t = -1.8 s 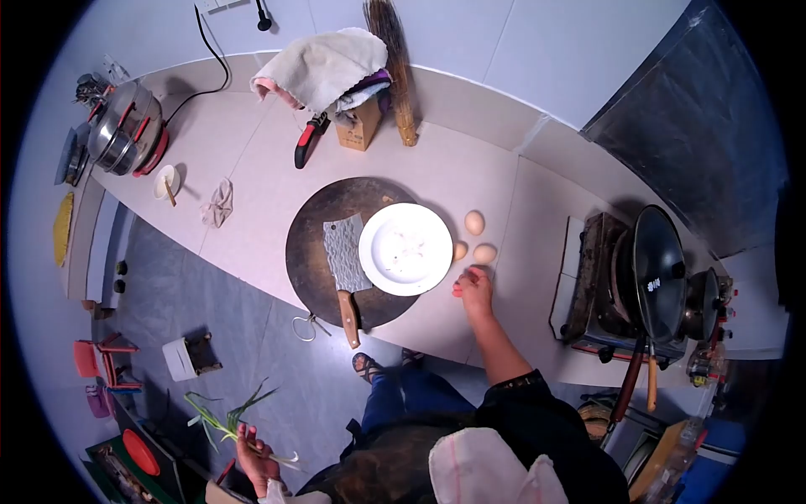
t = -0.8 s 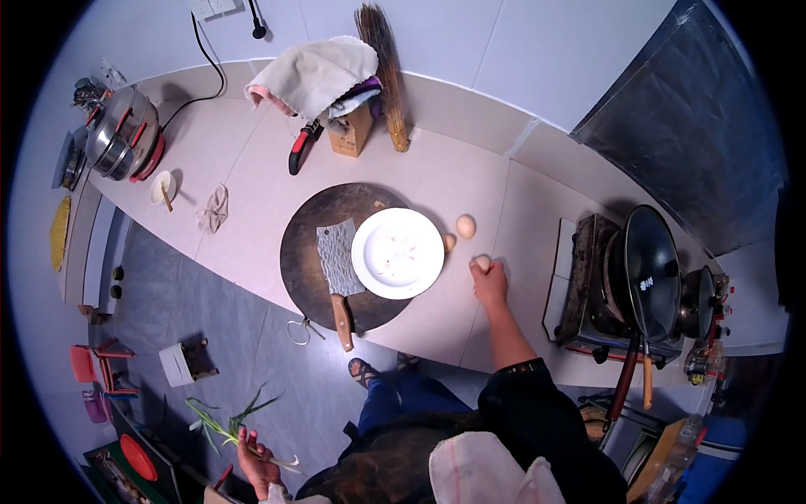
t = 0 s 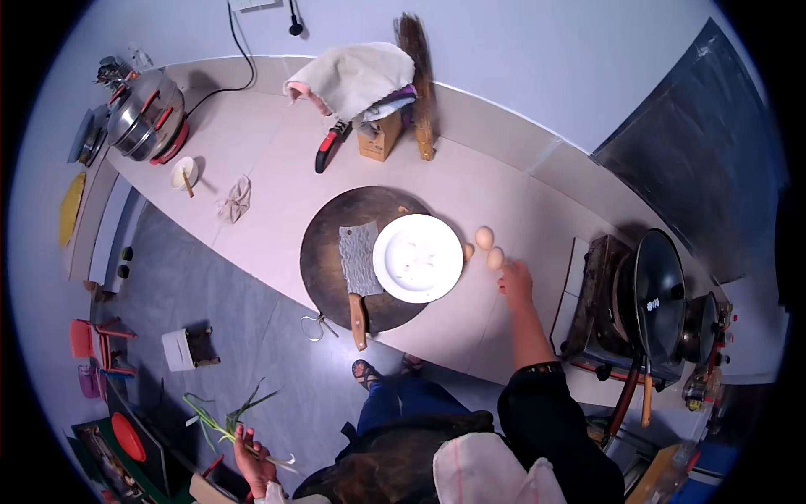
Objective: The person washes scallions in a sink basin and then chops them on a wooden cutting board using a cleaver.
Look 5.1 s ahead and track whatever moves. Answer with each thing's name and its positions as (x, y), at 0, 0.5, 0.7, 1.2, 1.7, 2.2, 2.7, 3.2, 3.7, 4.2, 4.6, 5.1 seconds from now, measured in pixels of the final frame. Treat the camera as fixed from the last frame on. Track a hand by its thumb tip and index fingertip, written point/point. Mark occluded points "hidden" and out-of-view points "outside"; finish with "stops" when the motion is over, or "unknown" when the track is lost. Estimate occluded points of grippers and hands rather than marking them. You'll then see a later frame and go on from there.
bunch of scallions: (237, 435) (202, 435) (167, 415) (106, 332) (82, 309) (65, 207) (85, 143) (97, 102) (135, 120) (143, 136) (121, 115) (117, 108)
left hand: (235, 435)/(239, 426) (205, 432)/(209, 427) (169, 413)/(174, 409) (106, 333)/(108, 326) (82, 307)/(82, 303) (64, 205)/(65, 202) (85, 142)/(89, 139) (91, 108)/(91, 105) (106, 126)/(108, 125) (112, 127)/(114, 127) (124, 107)/(128, 109) (114, 94)/(114, 98)
right hand: (504, 262)/(508, 265) (526, 324)/(525, 326) (481, 352)/(485, 355) (260, 311)/(270, 313) (144, 248)/(150, 247) (81, 208)/(83, 201) (84, 141)/(86, 140) (95, 100)/(99, 103) (132, 121)/(136, 118) (143, 131)/(145, 133) (122, 113)/(122, 116) (121, 118)/(124, 117)

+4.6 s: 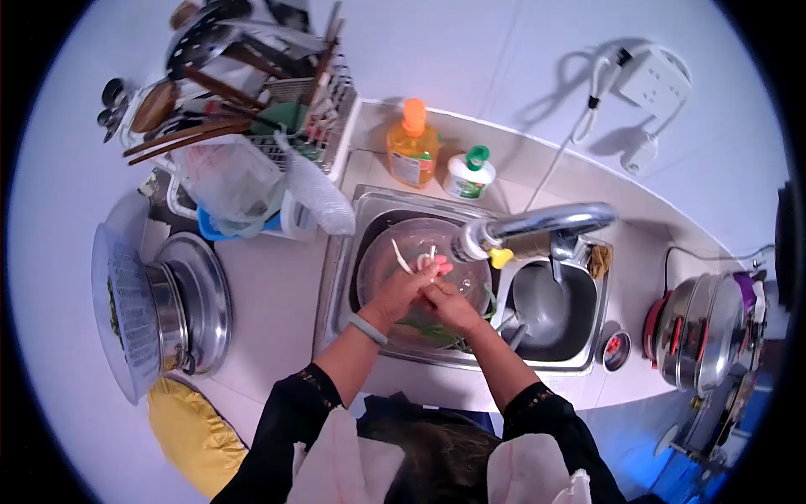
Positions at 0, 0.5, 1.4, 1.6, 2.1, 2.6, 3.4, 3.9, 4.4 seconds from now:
bunch of scallions: (431, 292) (428, 284) (351, 235) (351, 230) (362, 232) (368, 264) (396, 314) (381, 314) (330, 270)
left hand: (433, 263)/(447, 264) (408, 234)/(419, 255) (248, 171)/(272, 184) (256, 168)/(277, 180) (272, 166)/(293, 181) (289, 191)/(309, 205) (298, 184)/(317, 216) (286, 174)/(298, 210) unknown
right hand: (423, 283)/(414, 290) (434, 302)/(443, 295) (470, 289)/(468, 281) (475, 294)/(475, 283) (490, 307)/(490, 299) (447, 308)/(447, 296) (510, 291)/(509, 289) (442, 309)/(426, 308) (460, 326)/(452, 326)

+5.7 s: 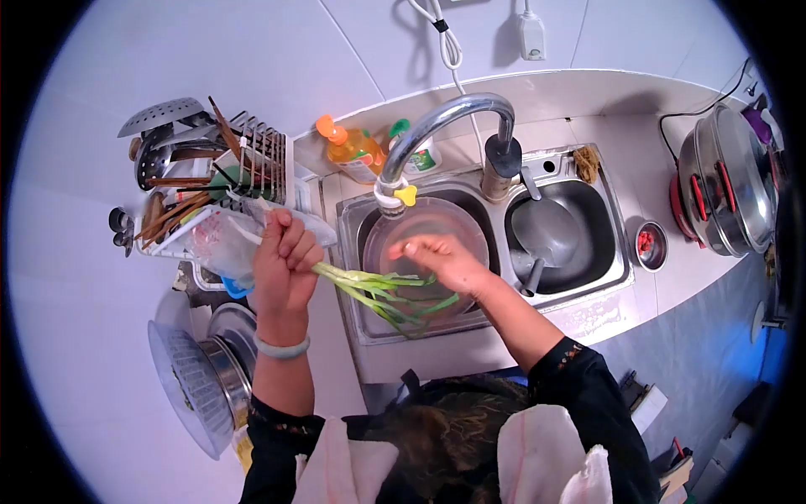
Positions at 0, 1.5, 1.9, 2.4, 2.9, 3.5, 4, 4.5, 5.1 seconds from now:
bunch of scallions: (340, 276) (369, 276) (372, 280) (380, 286) (359, 299) (313, 269) (309, 269) (299, 250) (297, 254)
left hand: (267, 214)/(283, 224) (346, 233)/(361, 227) (352, 243)/(366, 237) (361, 246)/(380, 245) (300, 237)/(327, 239) (205, 220)/(220, 197) (198, 218)/(215, 194) (198, 201)/(214, 182) (190, 197)/(208, 174)
right hand: (408, 247)/(398, 255) (417, 267)/(413, 265) (424, 271)/(421, 267) (412, 288)/(407, 285) (461, 247)/(459, 253) (495, 285)/(487, 278) (448, 262)/(435, 261) (426, 293)/(414, 290) (438, 292)/(435, 299)

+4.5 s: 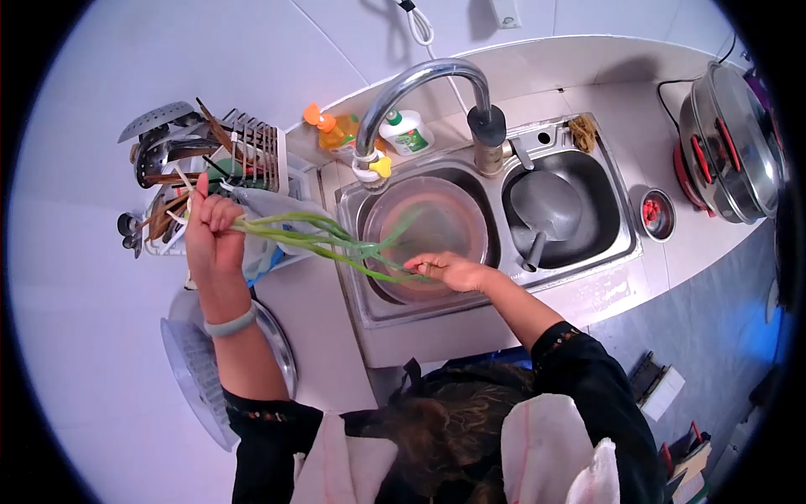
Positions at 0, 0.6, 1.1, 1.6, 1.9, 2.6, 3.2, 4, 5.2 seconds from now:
bunch of scallions: (287, 232) (284, 234) (281, 246) (281, 245) (281, 250) (216, 312) (237, 325) (373, 260) (316, 326)
left hand: (191, 192)/(204, 173) (181, 188)/(196, 165) (162, 197)/(178, 168) (164, 197)/(178, 168) (166, 196)/(179, 173) (122, 302)/(124, 279) (159, 306)/(166, 290) (400, 252)/(402, 232) (251, 291)/(265, 280)
right hand: (420, 271)/(409, 268) (434, 270)/(431, 277) (441, 237)/(437, 241) (401, 268)/(396, 259) (388, 266)/(382, 255) (414, 248)/(413, 256) (412, 262)/(416, 261) (393, 241)/(398, 237) (511, 207)/(507, 211)

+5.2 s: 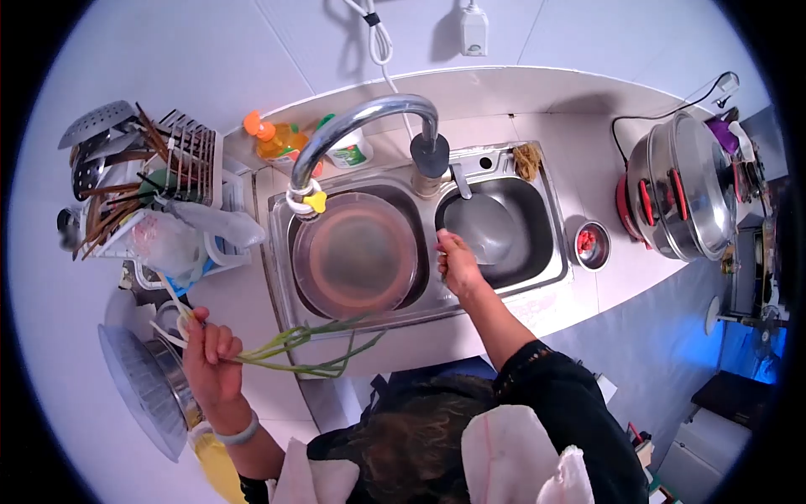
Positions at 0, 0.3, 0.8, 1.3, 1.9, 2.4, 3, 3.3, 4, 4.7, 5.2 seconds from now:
bunch of scallions: (252, 357) (253, 352) (250, 351) (261, 389) (275, 377) (384, 275) (362, 240) (345, 233) (277, 219) (280, 220) (259, 237)
left hand: (187, 321)/(201, 310) (194, 317)/(208, 306) (186, 317)/(197, 306) (168, 360)/(179, 360) (195, 338)/(209, 332) (340, 232)/(350, 226) (332, 208)/(338, 202) (307, 203)/(315, 193) (201, 176)/(216, 182) (206, 186)/(223, 188) (162, 213)/(179, 210)
right hand: (444, 233)/(439, 236) (435, 224)/(423, 235) (439, 240)/(430, 241) (430, 222)/(427, 210) (438, 215)/(435, 209) (462, 185)/(456, 189) (418, 226)/(413, 229) (335, 227)/(333, 223) (361, 231)/(363, 220) (322, 240)/(324, 223) (372, 226)/(368, 217)

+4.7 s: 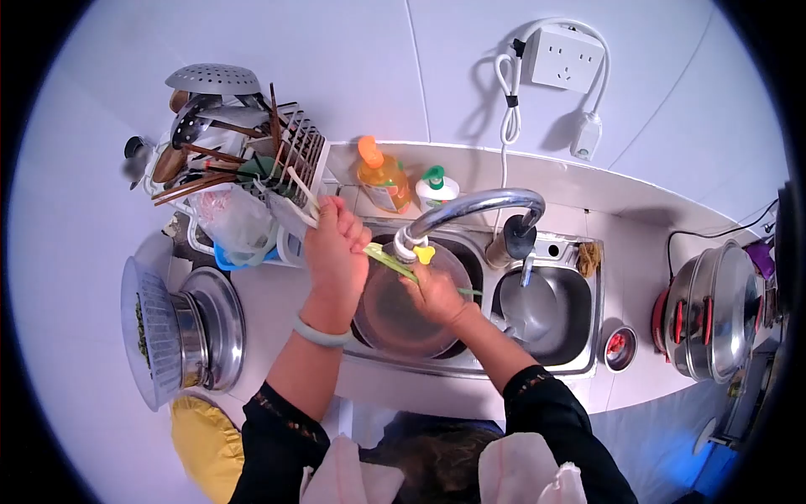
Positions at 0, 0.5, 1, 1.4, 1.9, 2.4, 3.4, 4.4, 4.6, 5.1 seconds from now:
bunch of scallions: (378, 253) (350, 259) (334, 250) (315, 267) (358, 309) (359, 293) (380, 322) (407, 321) (404, 321) (405, 343)
left hand: (324, 198)/(341, 207) (275, 208)/(296, 213) (249, 195)/(274, 205) (218, 200)/(242, 206) (276, 221)/(307, 239) (298, 241)/(329, 260) (300, 293)/(326, 317) (365, 331)/(381, 322) (386, 335)/(394, 326) (416, 339)/(421, 315)
right hand: (404, 280)/(409, 266) (444, 280)/(444, 270) (520, 276)/(528, 262) (535, 265)/(539, 257) (445, 339)/(443, 288) (426, 325)/(419, 313) (425, 300)/(425, 307) (432, 302)/(412, 306) (430, 306)/(409, 299) (418, 301)/(399, 288)

